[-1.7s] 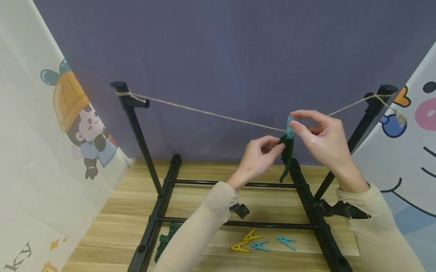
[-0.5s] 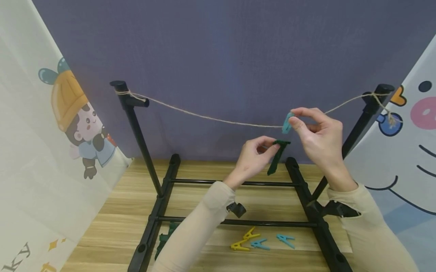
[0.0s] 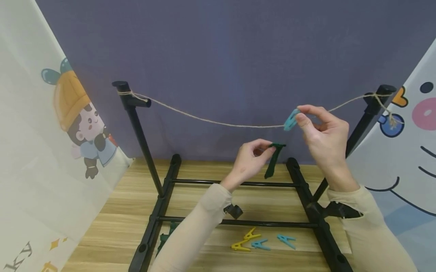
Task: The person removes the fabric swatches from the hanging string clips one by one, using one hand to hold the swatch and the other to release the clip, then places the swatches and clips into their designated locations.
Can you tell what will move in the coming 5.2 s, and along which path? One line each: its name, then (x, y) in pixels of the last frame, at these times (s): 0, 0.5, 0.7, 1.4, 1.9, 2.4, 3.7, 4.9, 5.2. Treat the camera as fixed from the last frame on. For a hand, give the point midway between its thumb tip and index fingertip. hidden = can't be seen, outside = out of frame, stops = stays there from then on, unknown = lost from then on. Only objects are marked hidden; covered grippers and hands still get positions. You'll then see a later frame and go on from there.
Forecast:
dark green fabric swatch: (274, 159) (268, 160) (268, 161) (265, 164) (261, 167) (256, 170) (248, 177) (238, 188) (234, 191)
light blue clothespin: (292, 120) (295, 117) (295, 117) (300, 118) (296, 124) (295, 130) (287, 150) (285, 165) (287, 167)
left hand: (278, 148) (273, 149) (272, 150) (269, 154) (263, 157) (258, 159) (249, 167) (239, 178) (234, 181)
right hand: (300, 111) (306, 109) (306, 108) (313, 111) (309, 118) (309, 124) (294, 147) (291, 166) (293, 167)

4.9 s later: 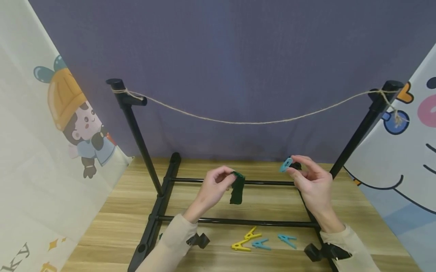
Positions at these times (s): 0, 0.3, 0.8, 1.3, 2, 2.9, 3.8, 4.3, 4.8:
dark green fabric swatch: (238, 188) (233, 191) (229, 195) (214, 204) (206, 205) (199, 214) (193, 222) (190, 229) (189, 238)
light blue clothespin: (286, 165) (288, 167) (290, 170) (287, 173) (284, 178) (279, 186) (274, 196) (271, 202) (266, 209)
left hand: (238, 178) (234, 180) (228, 184) (221, 187) (213, 194) (206, 201) (200, 210) (197, 219) (196, 232)
right hand: (293, 165) (294, 166) (296, 168) (294, 171) (291, 174) (286, 184) (279, 193) (277, 200) (272, 206)

